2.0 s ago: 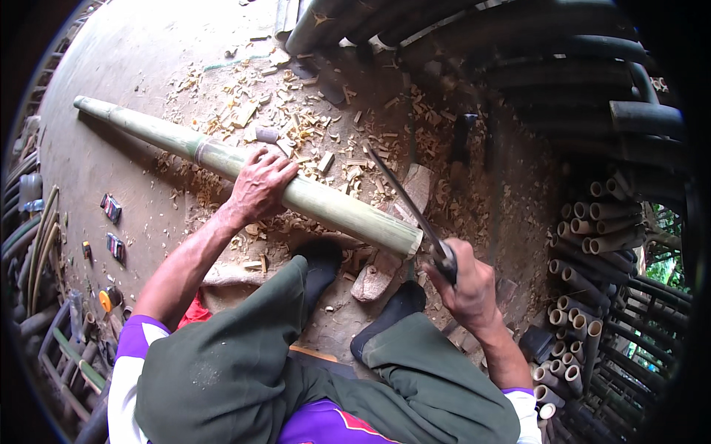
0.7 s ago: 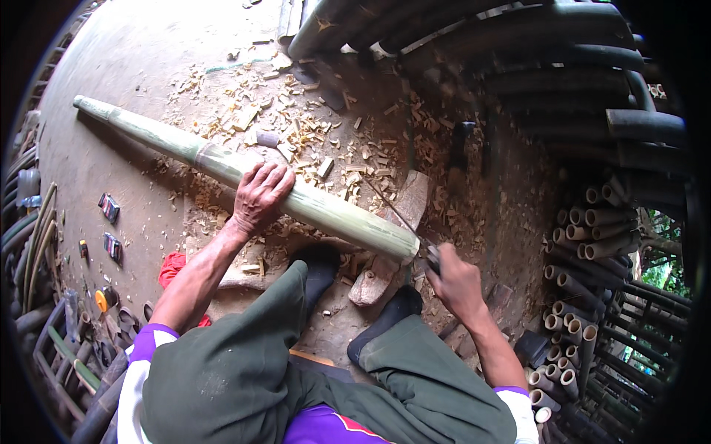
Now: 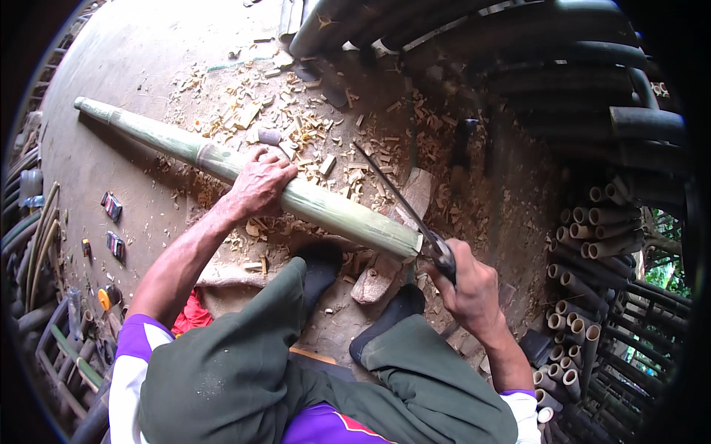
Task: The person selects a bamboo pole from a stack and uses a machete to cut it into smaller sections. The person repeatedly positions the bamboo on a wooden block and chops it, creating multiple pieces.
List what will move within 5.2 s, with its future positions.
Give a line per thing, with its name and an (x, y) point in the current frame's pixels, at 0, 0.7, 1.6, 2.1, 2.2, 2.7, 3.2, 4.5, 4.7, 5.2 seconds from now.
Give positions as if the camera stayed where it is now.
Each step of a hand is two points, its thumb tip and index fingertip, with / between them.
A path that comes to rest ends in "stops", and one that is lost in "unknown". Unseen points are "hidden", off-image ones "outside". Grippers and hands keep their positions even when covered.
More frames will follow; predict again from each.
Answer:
machete with black handle: (409, 211) (410, 218) (404, 209) (420, 239) (406, 221) (414, 213) (409, 207) (433, 225) (412, 219) (422, 219)
left hand: (276, 205)/(290, 177) (280, 203)/(291, 176) (281, 194)/(290, 169) (282, 188)/(292, 168) (283, 188)/(293, 167) (279, 199)/(292, 168) (269, 209)/(282, 181) (277, 202)/(287, 174) (278, 199)/(290, 170) (278, 193)/(287, 168)

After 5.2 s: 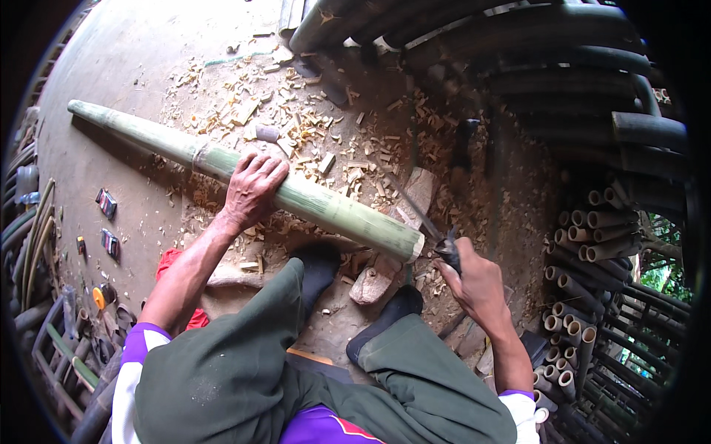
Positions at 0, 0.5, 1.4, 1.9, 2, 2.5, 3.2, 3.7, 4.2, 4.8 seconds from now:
long green bamboo pole: (223, 164) (223, 163) (224, 159) (226, 161) (219, 163) (216, 162) (356, 227) (406, 246) (399, 245) (404, 220)
machete with black handle: (423, 219) (435, 217) (413, 225) (424, 231) (417, 216) (463, 248) (534, 284) (552, 338) (487, 286) (489, 278)
left hand: (276, 189)/(286, 164) (276, 189)/(284, 165) (276, 184)/(286, 164) (277, 183)/(287, 163) (273, 186)/(283, 162) (286, 245)/(283, 212) (175, 163)/(182, 125) (296, 230)/(310, 192) (360, 259)/(362, 226) (357, 232)/(368, 198)
right hand: (440, 265)/(459, 254) (435, 270)/(454, 260) (432, 269)/(450, 261) (439, 270)/(452, 260) (436, 267)/(449, 254) (422, 259)/(426, 253) (500, 303)/(500, 307) (545, 341)/(532, 329) (462, 304)/(472, 302) (464, 310)/(464, 310)

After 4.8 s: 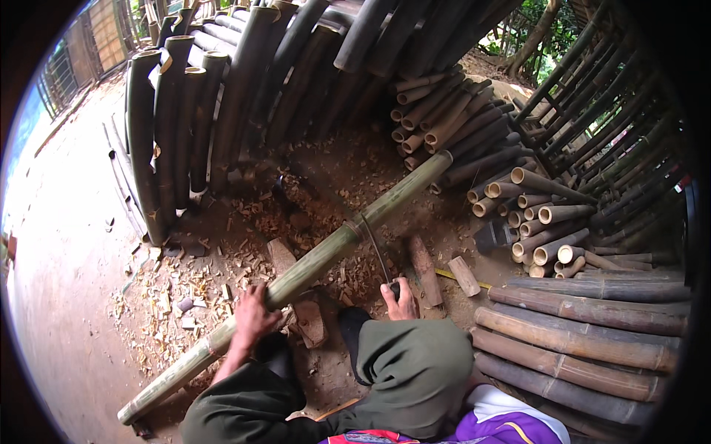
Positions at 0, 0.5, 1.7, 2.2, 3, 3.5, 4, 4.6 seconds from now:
long green bamboo pole: (294, 280) (288, 299) stops
machete with black handle: (378, 251) (358, 242) (331, 274) (360, 250) (358, 255) (362, 256) (386, 239) (362, 240)
left hand: (277, 313)/(263, 289) (274, 316)/(264, 302) (279, 320)/(266, 309) (275, 319)/(262, 297) (278, 317)/(268, 301) stops
right hand: (384, 285)/(392, 284) (358, 278)/(373, 271) (361, 273)/(375, 268) (362, 268)/(375, 264) (364, 276)/(378, 271) (361, 278)/(373, 271) (371, 263)/(384, 262) (361, 273)/(376, 270)

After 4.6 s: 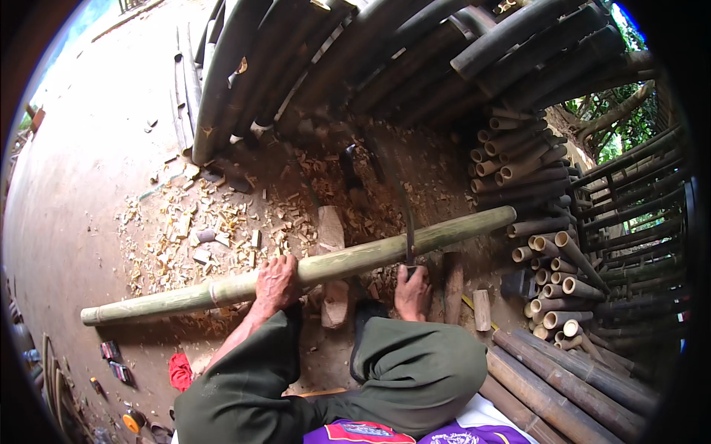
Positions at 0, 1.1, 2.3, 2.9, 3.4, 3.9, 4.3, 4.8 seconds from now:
long green bamboo pole: (313, 270) (321, 267) (319, 270) (313, 272) (311, 270) (326, 270) (360, 254) (389, 255)
machete with black handle: (410, 239) (406, 251) (431, 261) (398, 263) (437, 254) (366, 256) (433, 235) (514, 246)
left hand: (296, 281)/(290, 266) (293, 290)/(287, 263) (300, 290)/(286, 268) (294, 294)/(288, 274) (290, 291)/(288, 271) (148, 316)/(144, 284) (165, 310)/(160, 285) (316, 290)/(310, 259)
right hand: (398, 269)/(411, 272) (394, 274)/(406, 275) (402, 274)/(411, 277) (394, 281)/(405, 281) (418, 267)/(423, 274) (357, 295)/(358, 285) (407, 270)/(403, 265) (484, 255)/(485, 253)

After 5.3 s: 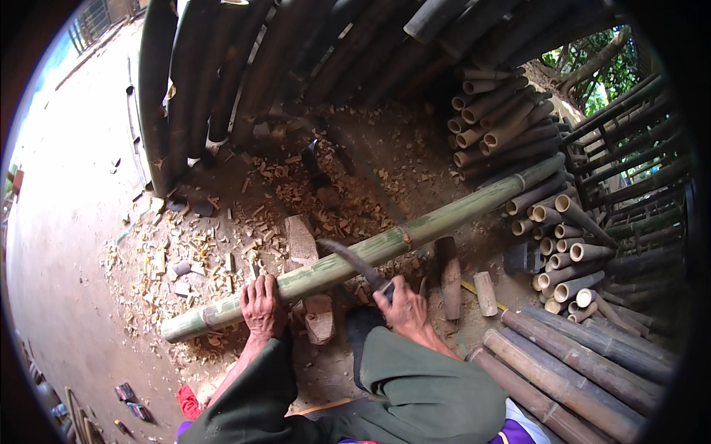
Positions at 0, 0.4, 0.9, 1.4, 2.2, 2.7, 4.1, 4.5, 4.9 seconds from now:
machete with black handle: (360, 265) (407, 230) (401, 240) (385, 251) (396, 248) (379, 249) (396, 251) (416, 236) (391, 250)
right hand: (386, 287)/(400, 282) (404, 268)/(418, 267) (401, 270)/(416, 268) (398, 268)/(412, 269) (399, 268)/(413, 269) (394, 268)/(411, 267) (404, 269)/(416, 268) (411, 258)/(415, 263) (394, 269)/(408, 267)

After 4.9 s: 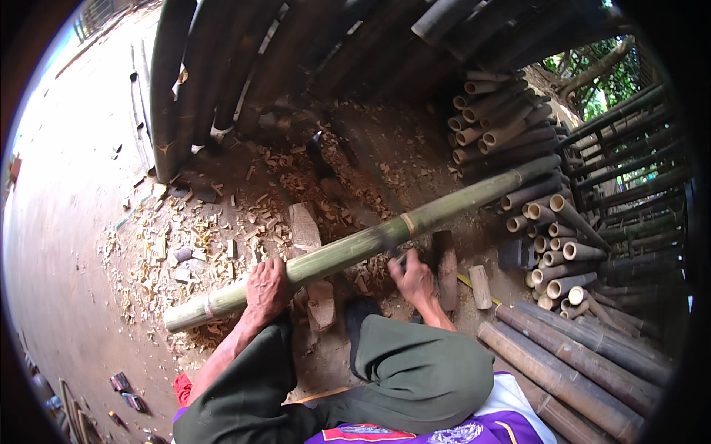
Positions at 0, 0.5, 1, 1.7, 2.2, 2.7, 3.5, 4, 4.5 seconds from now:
long green bamboo pole: (372, 241) (371, 241) (369, 242) (377, 242) (373, 244) (366, 245) (368, 245) (357, 252) (379, 240)
machete with black handle: (391, 243) (363, 250) (398, 235) (429, 237) (396, 242) (368, 249) (388, 239) (431, 272) (404, 270)
left hand: (284, 280)/(278, 268) (288, 289)/(273, 273) (290, 291)/(278, 270) (286, 288)/(274, 271) (290, 288)/(277, 266) (283, 291)/(272, 272) (283, 298)/(277, 279) (196, 259)/(180, 240) (181, 331)/(172, 310)
right hand: (394, 261)/(407, 259) (392, 262)/(407, 260) (413, 254)/(423, 256) (410, 254)/(417, 260) (402, 263)/(416, 261) (397, 258)/(407, 261) (401, 257)/(415, 261) (417, 266)/(416, 277) (385, 295)/(394, 298)

